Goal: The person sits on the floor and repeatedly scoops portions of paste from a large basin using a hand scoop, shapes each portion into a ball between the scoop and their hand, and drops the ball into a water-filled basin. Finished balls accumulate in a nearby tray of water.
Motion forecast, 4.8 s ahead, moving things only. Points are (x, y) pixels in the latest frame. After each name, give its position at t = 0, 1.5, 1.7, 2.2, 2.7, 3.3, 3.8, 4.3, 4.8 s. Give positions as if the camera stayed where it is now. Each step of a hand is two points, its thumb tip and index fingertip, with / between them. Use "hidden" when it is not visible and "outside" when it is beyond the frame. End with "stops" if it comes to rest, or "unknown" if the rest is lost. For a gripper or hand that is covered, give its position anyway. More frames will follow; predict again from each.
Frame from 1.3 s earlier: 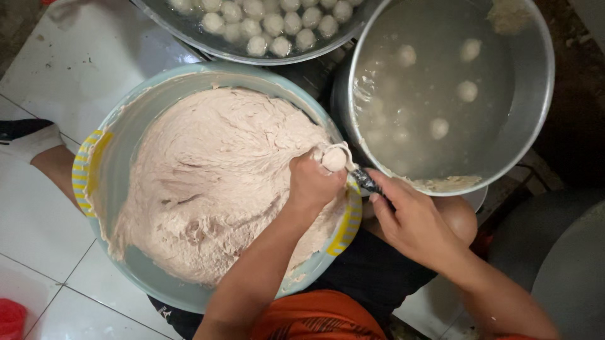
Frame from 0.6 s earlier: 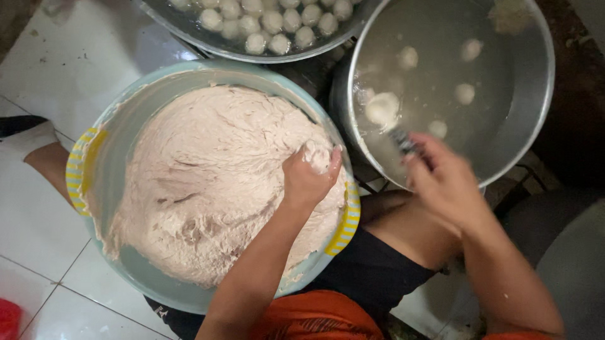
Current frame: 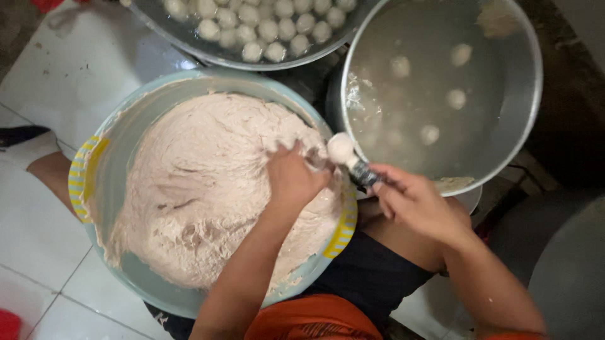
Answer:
small scoop with black handle: (357, 167) (389, 130) (403, 126) (359, 186) (415, 109) (371, 174) (407, 166) (369, 187) (416, 170)
left hand: (328, 172)/(305, 149) (341, 159)/(318, 151) (336, 155)/(327, 152) (342, 174)/(332, 163) (332, 140)/(292, 119) (349, 166)/(333, 158) (342, 170)/(314, 161) (356, 179)/(347, 174) (348, 177)/(317, 162)
right hand: (377, 187)/(365, 165) (402, 150)/(400, 123) (407, 150)/(407, 124) (376, 206)/(360, 181) (428, 131)/(431, 106) (385, 194)/(379, 168) (419, 191)/(412, 160) (385, 210)/(382, 181) (427, 195)/(423, 166)

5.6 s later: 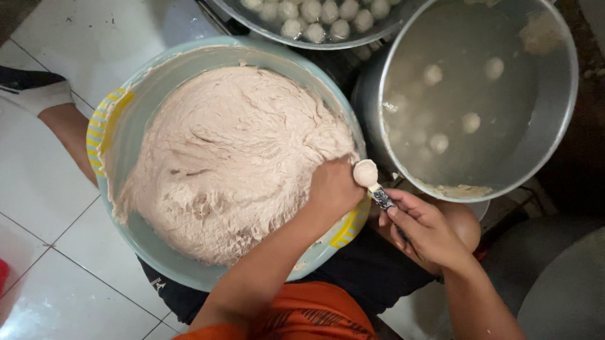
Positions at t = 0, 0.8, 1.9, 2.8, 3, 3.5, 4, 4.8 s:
small scoop with black handle: (378, 194) (471, 140) (448, 166) (444, 170) (429, 180) (374, 201) (440, 122) (378, 183)
left hand: (364, 177)/(353, 168) (357, 159)/(339, 152) (364, 165)/(352, 158) (365, 174)/(345, 165) (367, 172)/(356, 171) (354, 187)/(338, 168) (345, 162)/(308, 140) (364, 171)/(354, 160)
right hand: (391, 213)/(378, 195) (462, 163)/(474, 144) (445, 187)/(452, 162) (447, 194)/(457, 166) (425, 201)/(427, 176) (387, 217)/(373, 196) (442, 147)/(453, 121) (389, 204)/(387, 180)

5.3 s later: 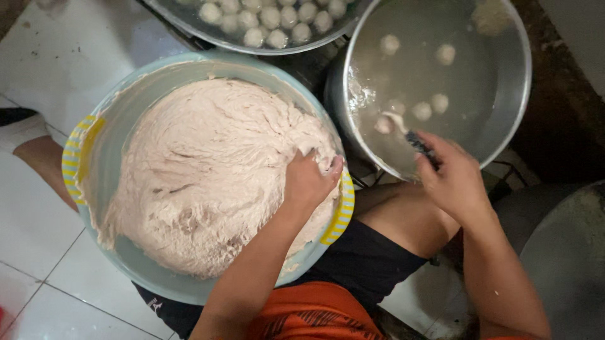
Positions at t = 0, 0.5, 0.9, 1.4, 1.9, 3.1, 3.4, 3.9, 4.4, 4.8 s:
small scoop with black handle: (411, 137) (358, 181) (402, 132) (358, 174) (389, 110) (365, 147) (395, 109) (351, 168) (389, 107) (400, 79)
left hand: (341, 157)/(321, 150) (344, 167)/(335, 161) (343, 161)/(320, 154) (344, 163)/(334, 158) (297, 97)/(253, 90) (333, 154)/(304, 142) (333, 143)/(321, 145) (336, 156)/(328, 149) (222, 162)/(184, 170) (326, 161)/(307, 160)
right hand: (420, 157)/(422, 133) (369, 198)/(356, 176) (410, 152)/(410, 123) (367, 192)/(359, 163) (388, 131)/(383, 106) (381, 166)/(373, 141) (401, 127)/(403, 102) (364, 184)/(352, 161) (396, 130)/(386, 106) (404, 104)/(412, 80)

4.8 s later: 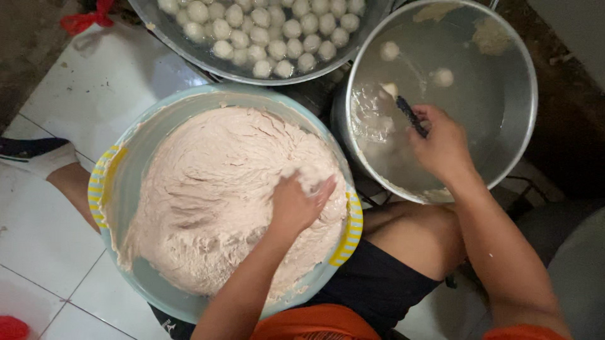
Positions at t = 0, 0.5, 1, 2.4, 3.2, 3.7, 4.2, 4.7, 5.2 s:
small scoop with black handle: (403, 104) (366, 177) (383, 164) (434, 145) (381, 182) (430, 125) (369, 192) (418, 164) (370, 194)
left hand: (333, 184)/(315, 183) (348, 171)/(335, 167) (339, 170)/(306, 162) (344, 170)/(338, 168) (324, 174)/(288, 159) (349, 178)/(342, 174) (353, 182)/(344, 174) (348, 178)/(319, 170) (357, 189)/(345, 178)
right hand: (409, 128)/(415, 104) (381, 197)/(373, 171) (398, 183)/(387, 159) (432, 169)/(433, 144) (397, 197)/(383, 177) (435, 145)/(441, 125) (384, 212)/(379, 185) (426, 186)/(426, 156) (384, 215)/(379, 186)

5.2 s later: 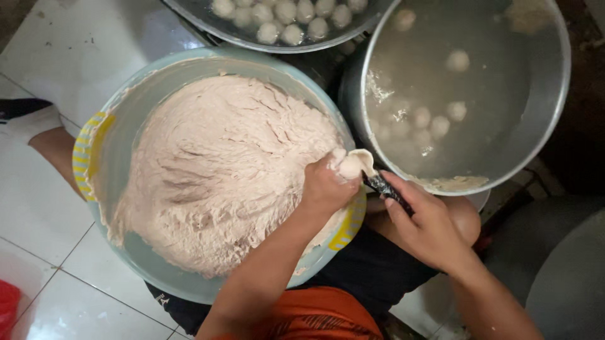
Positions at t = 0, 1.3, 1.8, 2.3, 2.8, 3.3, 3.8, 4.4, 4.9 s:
small scoop with black handle: (376, 180) (365, 186) (425, 107) (437, 115) (368, 169) (437, 122) (370, 171) (415, 142) (371, 172)
left hand: (361, 173)/(350, 160) (350, 172)/(344, 167) (323, 161)/(290, 146) (354, 140)/(342, 136) (354, 157)/(344, 143) (351, 146)/(340, 145) (355, 161)/(345, 147) (352, 149)/(341, 145) (356, 160)/(340, 136)
right hand: (389, 203)/(386, 172) (375, 207)/(364, 182) (425, 131)/(426, 104) (435, 137)/(433, 122) (386, 188)/(373, 169) (435, 148)/(432, 127) (386, 189)/(372, 167) (419, 164)/(414, 140) (388, 186)/(372, 167)

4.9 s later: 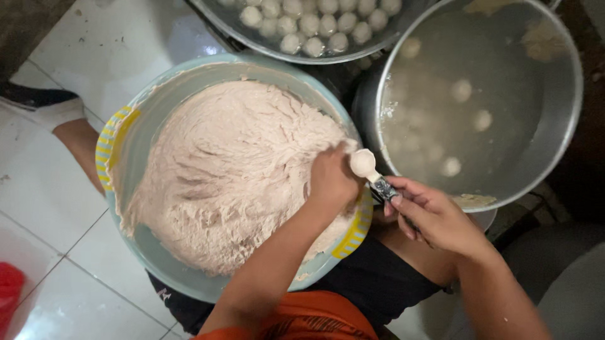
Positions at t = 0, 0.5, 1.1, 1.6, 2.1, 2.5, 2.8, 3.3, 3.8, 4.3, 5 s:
small scoop with black handle: (380, 184) (451, 133) (376, 187) (446, 108) (543, 222) hidden hidden hidden hidden hidden (536, 182)
left hand: (366, 172)/(351, 147) (362, 160)/(349, 152) (357, 175)/(348, 168) (320, 165)/(306, 175) (302, 171)/(284, 171) (345, 179)/(339, 171) (304, 164)/(302, 178) (151, 115)/(151, 113) (311, 136)/(282, 108) (276, 265)/(266, 213) (347, 158)/(315, 129)
right hand: (396, 199)/(380, 179) (448, 159)/(450, 133) (389, 205)/(376, 185) (444, 124)/(452, 87) (546, 208)/(550, 199) (454, 178)/(462, 173) (433, 161)/(443, 155) (430, 162)/(441, 156) (406, 158)/(418, 152) (429, 169)/(443, 164) (523, 187)/(551, 168)

